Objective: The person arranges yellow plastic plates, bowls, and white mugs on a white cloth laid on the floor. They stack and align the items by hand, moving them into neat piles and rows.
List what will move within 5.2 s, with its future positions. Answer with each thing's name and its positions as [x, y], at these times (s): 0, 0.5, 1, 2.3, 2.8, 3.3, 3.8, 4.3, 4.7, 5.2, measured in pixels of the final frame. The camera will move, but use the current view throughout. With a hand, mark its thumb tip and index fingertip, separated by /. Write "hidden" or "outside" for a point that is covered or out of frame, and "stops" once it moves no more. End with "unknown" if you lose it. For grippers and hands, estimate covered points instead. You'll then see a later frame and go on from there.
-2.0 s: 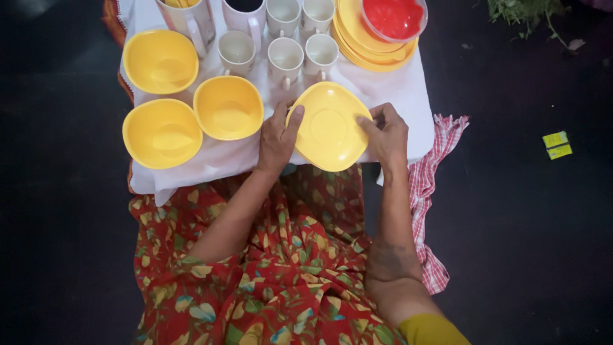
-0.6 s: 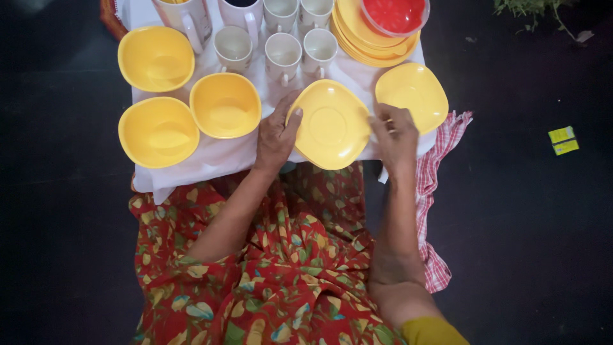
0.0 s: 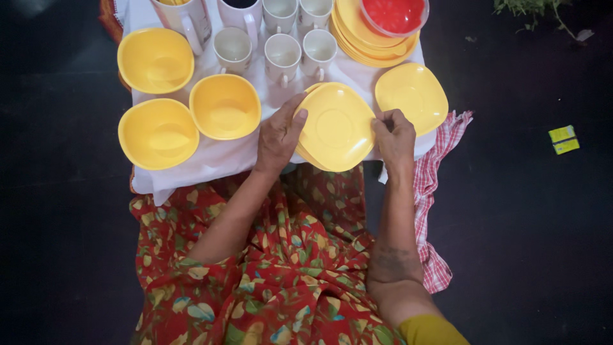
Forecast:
yellow square plate: [335, 127] [365, 113] [417, 98] [412, 104] stops
yellow square plate: hidden [317, 140] [336, 127] [338, 129] [394, 115] [343, 121] [341, 119] stops
yellow square plate: hidden hidden hidden hidden [320, 151] [293, 179] [290, 180] [309, 169] [315, 161] [314, 181]
left hand: [303, 111]/[303, 96] [306, 119]/[302, 95] [303, 119]/[302, 95] [295, 122]/[297, 101] [293, 129]/[291, 111] [273, 151]/[279, 144] [270, 151]/[278, 145] [280, 140]/[288, 135] [285, 149]/[294, 124] [289, 161]/[306, 141]
right hand: [376, 120]/[378, 120] [410, 115]/[411, 106] [447, 113]/[454, 106] [367, 131]/[375, 126] [426, 130]/[437, 107] [374, 134]/[377, 115] [362, 135]/[378, 113] [341, 158]/[343, 138] [380, 136]/[375, 125] [401, 139]/[404, 128]

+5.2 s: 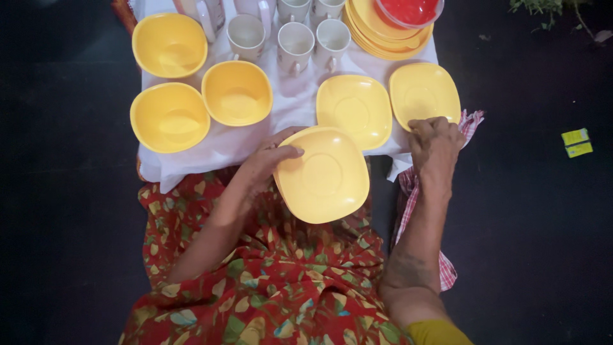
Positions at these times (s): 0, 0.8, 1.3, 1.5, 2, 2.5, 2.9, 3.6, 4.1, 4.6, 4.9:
yellow square plate: [424, 97] [426, 98] [428, 103] [429, 104] [428, 103] [429, 102] [429, 102] [429, 102] [426, 105] [465, 100] [438, 98]
yellow square plate: [322, 174] [319, 172] [320, 165] [320, 163] [321, 163] [324, 155] [373, 114] [357, 108] stops
left hand: [298, 153]/[315, 134] [293, 152]/[309, 132] [293, 145]/[305, 126] [292, 142]/[304, 125] [292, 142]/[305, 125] [286, 124]/[304, 120] [289, 135]/[298, 120] [293, 144]/[305, 132] [294, 144]/[307, 133] [294, 140]/[303, 124] [295, 142]/[305, 126]
right hand: [409, 137]/[412, 125] [410, 135]/[410, 121] [412, 142]/[414, 130] [408, 142]/[413, 130] [406, 142]/[411, 128] [359, 151]/[362, 142] [412, 130]/[413, 123] [390, 122]/[397, 114] [447, 125]/[460, 126] [484, 133]/[495, 122] [464, 124]/[470, 115]

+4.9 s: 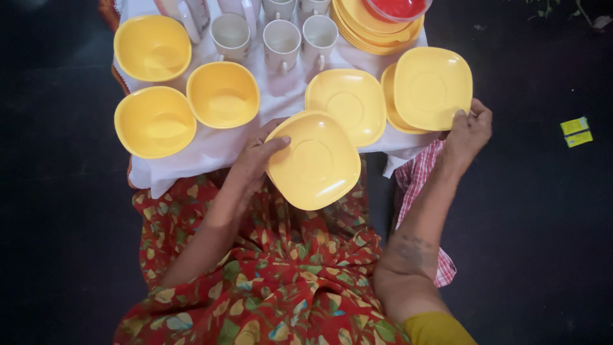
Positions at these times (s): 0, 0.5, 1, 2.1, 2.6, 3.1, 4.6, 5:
yellow square plate: [433, 88] [423, 92] [415, 92] [416, 103] stops
yellow square plate: [312, 160] [312, 161] [324, 173] [313, 154] [326, 135] [366, 94] [336, 115] [336, 115]
yellow square plate: hidden hidden hidden hidden [287, 160] [278, 121] [304, 120] [262, 126]
left hand: [287, 141]/[297, 124] [287, 141]/[298, 125] [302, 148]/[315, 131] [271, 122]/[292, 121] [275, 125]/[289, 109] [246, 117]/[247, 99] [233, 136]/[241, 136] [225, 140]/[236, 128]
right hand: [460, 113]/[467, 103] [454, 111]/[460, 105] [443, 109]/[451, 99] [340, 145]/[350, 122] [366, 119]/[370, 115] [401, 109]/[412, 88] [355, 154]/[342, 129] [315, 150]/[294, 126]

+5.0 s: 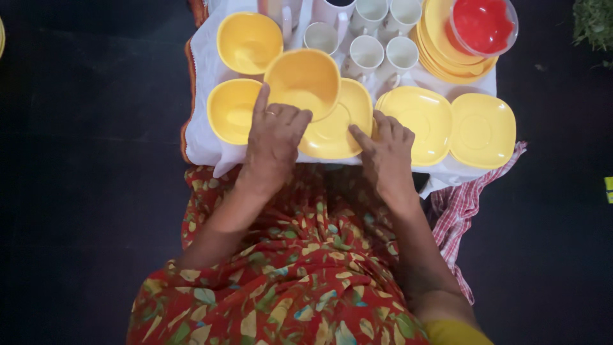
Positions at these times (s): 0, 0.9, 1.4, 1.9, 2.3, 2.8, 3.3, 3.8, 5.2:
yellow square plate: [335, 121] [319, 122] [319, 122] [319, 122] [319, 122] [319, 122] [316, 117] [267, 114] [266, 113]
yellow plastic bowl: [302, 84] [325, 115] [249, 103] [246, 110] [248, 30] [247, 35] stops
yellow plastic bowl: [235, 111] [235, 111] [241, 117] [243, 116] [243, 42] hidden hidden hidden hidden
left hand: [294, 126]/[307, 117] [313, 150]/[327, 137] [191, 97]/[204, 80] [200, 99]/[220, 84] [186, 39]/[206, 24] [218, 70]/[221, 62] [231, 86]/[227, 68] [212, 87]/[231, 71] [230, 86]/[233, 75]
right hand: [366, 154]/[353, 127] [345, 152]/[344, 136] [281, 133]/[271, 116] [271, 137]/[270, 129] [276, 70]/[270, 57] [342, 89]/[339, 70] [343, 112]/[355, 82] [306, 101]/[308, 82] [443, 130]/[463, 123]

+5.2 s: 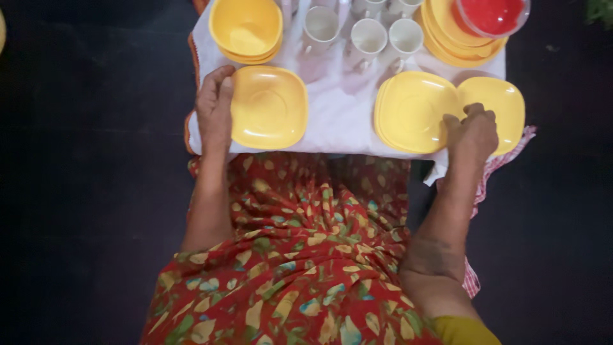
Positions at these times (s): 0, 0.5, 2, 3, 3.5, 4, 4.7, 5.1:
yellow square plate: hidden hidden hidden hidden hidden [393, 147] [393, 147] [414, 117]
yellow square plate: hidden hidden [412, 109] [409, 113] [411, 114] [422, 111] [266, 107] [268, 108]
yellow square plate: [420, 111] [414, 101] [265, 106] [265, 106] [265, 106] [265, 106] hidden hidden
left hand: [229, 80]/[231, 69] [209, 78]/[230, 75] [211, 79]/[227, 72] [214, 77]/[227, 70] [216, 78]/[229, 71] [215, 77]/[230, 71] [241, 87]/[234, 68] [239, 88]/[234, 69]
right hand: [447, 119]/[469, 112] [454, 105]/[459, 103] [381, 137]/[386, 133] [437, 133]/[450, 141] [447, 132]/[456, 136] [457, 134]/[461, 118] [303, 126]/[311, 103] [387, 154]/[400, 122]

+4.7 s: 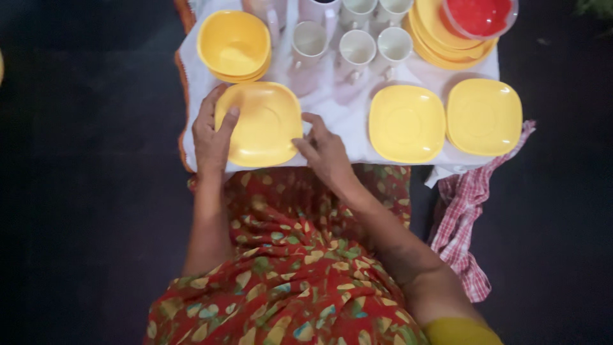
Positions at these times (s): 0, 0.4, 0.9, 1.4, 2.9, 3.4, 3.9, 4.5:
yellow square plate: hidden hidden hidden hidden [485, 115] [485, 115] [480, 113] [365, 125]
yellow square plate: [485, 116] [485, 116] [485, 116] [485, 116] [313, 126] [264, 121] [260, 120] [258, 121]
yellow square plate: [407, 124] [409, 123] [361, 119] [261, 121] [247, 119] hidden hidden hidden
left hand: [231, 107]/[224, 87] [230, 106]/[225, 88] [208, 98]/[220, 87] [217, 103]/[224, 86] [201, 95]/[226, 88] [234, 110]/[225, 86] [225, 111]/[220, 86] [223, 107]/[219, 87]
right hand: [296, 140]/[303, 116] [382, 163]/[393, 131] [366, 156]/[356, 144] [258, 173]/[249, 144] [352, 133]/[351, 121] [315, 139]/[326, 111] [498, 137]/[522, 134] [405, 133]/[408, 115]

